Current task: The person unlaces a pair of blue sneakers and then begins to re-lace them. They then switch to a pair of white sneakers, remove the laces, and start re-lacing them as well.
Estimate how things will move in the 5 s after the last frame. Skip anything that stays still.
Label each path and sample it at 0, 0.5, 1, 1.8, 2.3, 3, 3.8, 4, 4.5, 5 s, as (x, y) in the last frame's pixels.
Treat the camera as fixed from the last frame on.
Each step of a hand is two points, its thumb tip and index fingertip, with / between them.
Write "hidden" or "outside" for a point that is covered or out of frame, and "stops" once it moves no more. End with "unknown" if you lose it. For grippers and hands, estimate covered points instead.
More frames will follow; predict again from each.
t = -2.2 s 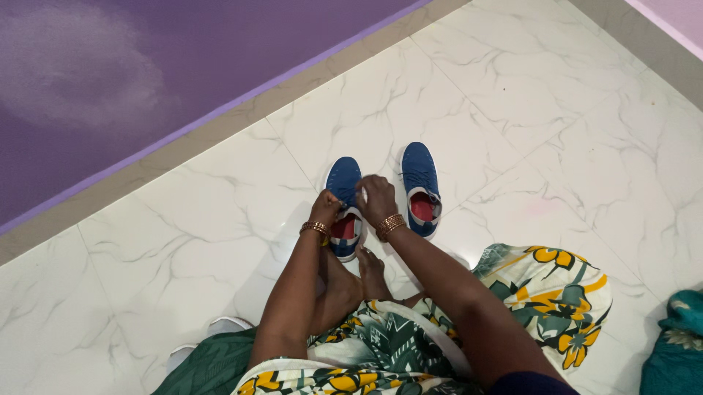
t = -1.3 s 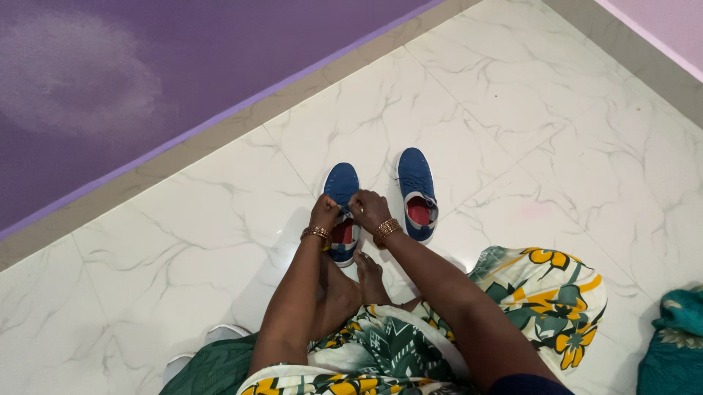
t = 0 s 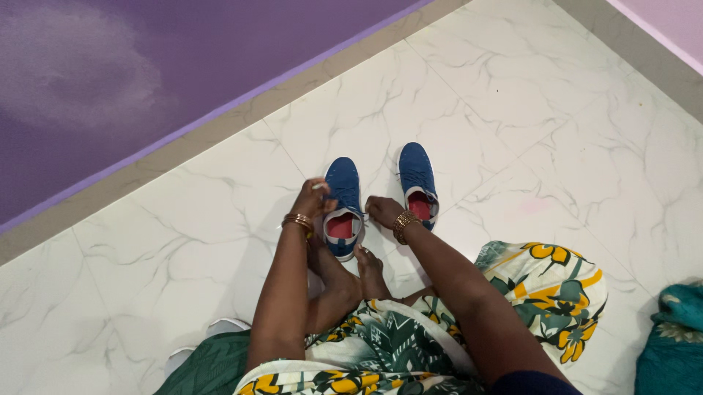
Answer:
blue sneaker: (342, 206) (342, 208) (341, 204) (341, 202) (341, 197) (325, 206) (344, 214) (339, 210) (333, 221) (381, 184)
blue shoelace: (343, 200) (379, 177) stops
left hand: (327, 187)/(324, 180) (343, 212)/(343, 219) (317, 183)/(313, 188) (314, 197)/(303, 197) (303, 195)/(294, 194) (278, 189)/(274, 212) (307, 189)/(290, 203) (298, 190)/(284, 206) (303, 191)/(276, 203) (354, 199)/(337, 189)
right hand: (366, 208)/(368, 210) (370, 175)/(368, 171) (331, 232)/(336, 233) (367, 222)/(363, 214) (346, 201)/(359, 201) (334, 226)/(333, 216) (333, 220)/(339, 229) (324, 223)/(335, 230) (342, 264)/(344, 255) (377, 214)/(374, 200)

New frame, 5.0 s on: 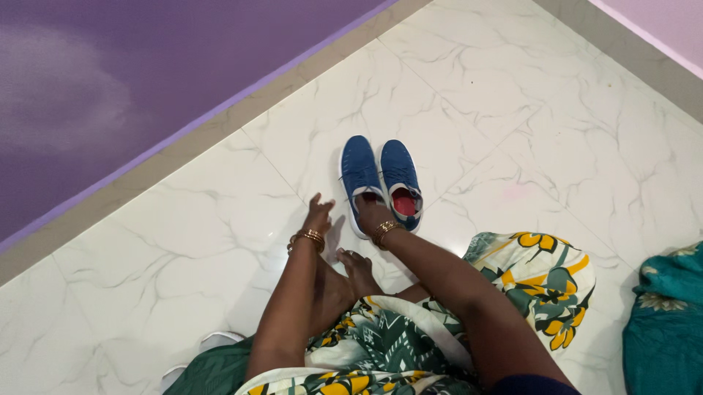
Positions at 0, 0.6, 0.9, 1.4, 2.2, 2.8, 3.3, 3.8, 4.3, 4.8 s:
blue sneaker: (361, 183) (360, 191) (363, 188) (441, 195) (578, 249) (604, 235) hidden hidden hidden hidden
blue sneaker: (401, 184) (396, 189) (397, 187) (472, 176) (629, 264) hidden hidden hidden hidden hidden
light grey-white sneaker: (172, 377) (172, 377) (172, 377) (172, 377) (172, 377) (172, 377) (172, 377) (193, 365) (163, 355) (106, 211)
light grey-white sneaker: (220, 340) (220, 340) (220, 340) (220, 340) (220, 340) (220, 340) (220, 340) (241, 334) (210, 321) (169, 191)
left hand: (336, 201)/(319, 192) (362, 235)/(357, 204) (361, 238)/(361, 209) (316, 209)/(312, 186) (301, 274)/(318, 260) (320, 261)/(323, 257) (220, 369)/(174, 368) (255, 351)/(231, 339) (212, 330)/(202, 331) (154, 210)/(148, 211)
right hand: (360, 213)/(356, 200) (399, 227)/(388, 198) (378, 227)/(377, 216) (465, 211)/(472, 205) (573, 270)/(586, 271) (488, 195)/(490, 179) (400, 225)/(397, 211) (372, 240)/(365, 223) (333, 271)/(322, 254) (316, 293)/(302, 277)

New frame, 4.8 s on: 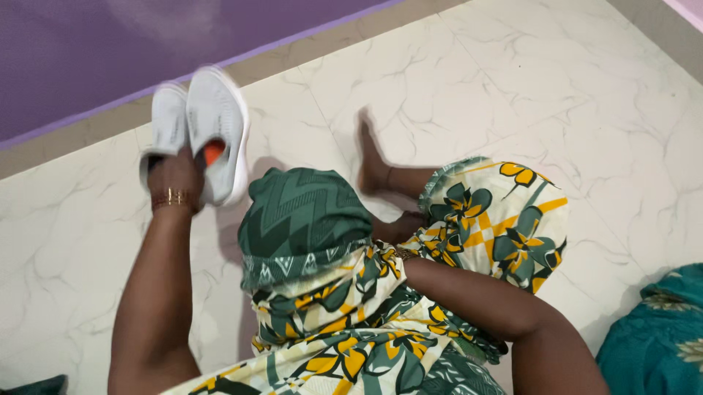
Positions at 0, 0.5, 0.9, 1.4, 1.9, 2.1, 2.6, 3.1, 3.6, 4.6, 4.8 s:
light grey-white sneaker: (167, 137) (283, 129) (332, 174) (353, 180) stops
light grey-white sneaker: (218, 136) (323, 137) (368, 181) (394, 182) (393, 185) (393, 185) (393, 185) (398, 196) stops
grey shoelace: hidden hidden hidden hidden hidden (336, 194) (314, 185) stops
grey shoelace: hidden hidden hidden hidden (384, 220) (399, 196) (291, 212) stops
left hand: (194, 157)/(188, 157) (303, 143)/(297, 146) (352, 197)/(349, 191) (353, 198)/(351, 200) (352, 218)/(350, 217) (331, 189)/(326, 187) (279, 159)/(271, 143) (398, 244)/(399, 232) (388, 242)/(402, 229) (321, 184)/(318, 187) (311, 172)/(298, 157)
right hand: (324, 263)/(313, 247) (354, 264)/(350, 254) (388, 235)/(385, 226) (388, 220)/(386, 223) (385, 220)/(385, 211) (404, 198)/(403, 191) (381, 194)/(375, 178) (401, 218)/(406, 203) (405, 209)/(404, 195) (414, 204)/(407, 184) (408, 202)/(404, 182)

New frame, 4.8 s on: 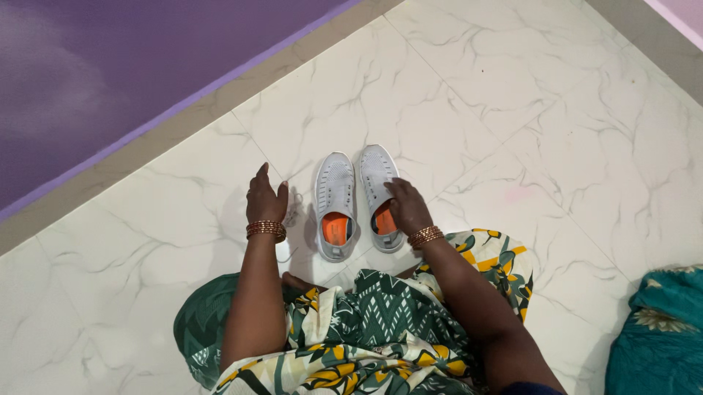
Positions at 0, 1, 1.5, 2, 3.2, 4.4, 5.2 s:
light grey-white sneaker: (381, 197) (379, 197) (379, 197) (379, 197) (374, 194) (373, 185) (373, 198)
grey shoelace: (294, 206) (294, 206) (294, 206) (294, 206) (294, 206) (289, 192) (303, 205)
left hand: (286, 186)/(270, 172) (326, 215)/(319, 200) (344, 239)/(336, 206) (344, 233)/(336, 202) (379, 245)/(383, 241) (286, 205)/(279, 197) (302, 191)/(304, 191)
right hand: (392, 204)/(386, 185) (336, 252)/(337, 230) (346, 237)/(353, 214) (352, 238)/(355, 212) (385, 198)/(382, 191) (381, 190)/(379, 176) (363, 216)/(360, 203)

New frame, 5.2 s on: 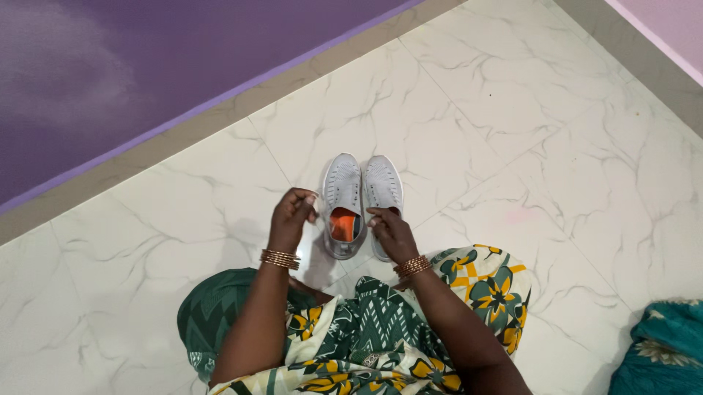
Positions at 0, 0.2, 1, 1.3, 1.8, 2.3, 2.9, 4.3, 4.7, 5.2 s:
grey shoelace: (316, 211) (338, 214) (369, 202) (369, 189) (344, 196) (328, 201) (356, 219) (358, 224) stops
left hand: (313, 196)/(315, 196) (336, 209)/(337, 211) (318, 204)/(324, 207) (273, 190)/(283, 192) (180, 195)/(191, 197) (137, 215)/(138, 209) (184, 200)/(177, 194) (360, 224)/(361, 220) (358, 221)/(360, 220) (360, 226)/(359, 224)
right hand: (371, 224)/(369, 211) (353, 233)/(348, 214) (418, 197)/(417, 196) (457, 187)/(457, 188) (471, 192)/(470, 187) (491, 195)/(489, 192) (501, 197)/(503, 192) (374, 224)/(367, 225) (372, 224)/(370, 218) (368, 224)/(365, 220)

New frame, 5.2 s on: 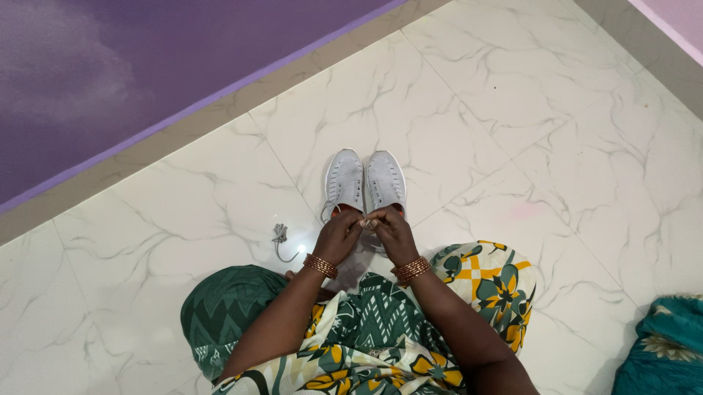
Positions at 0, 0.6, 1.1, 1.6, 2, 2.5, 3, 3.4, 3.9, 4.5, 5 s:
grey shoelace: (362, 223) (362, 224) (361, 222) (393, 210) (413, 193) (412, 196) (410, 195) (370, 200) (365, 229) (359, 223) (372, 224)
left hand: (363, 223)/(362, 221) (361, 225)/(361, 225) (363, 221)/(365, 222) (357, 217)/(354, 234) (307, 190)/(312, 201) (308, 194)/(309, 192) (306, 192)/(307, 202) (261, 186)/(272, 190) (285, 184)/(300, 188) (344, 198)/(357, 184) (364, 208)/(378, 209)
right hand: (371, 221)/(367, 217) (367, 228)/(367, 216) (370, 225)/(368, 216) (446, 190)/(442, 189) (529, 191)/(525, 190) (526, 192)/(522, 191) (527, 193)/(522, 193) (478, 185)/(475, 186) (422, 196)/(420, 195) (366, 231)/(366, 225) (376, 222)/(378, 217)

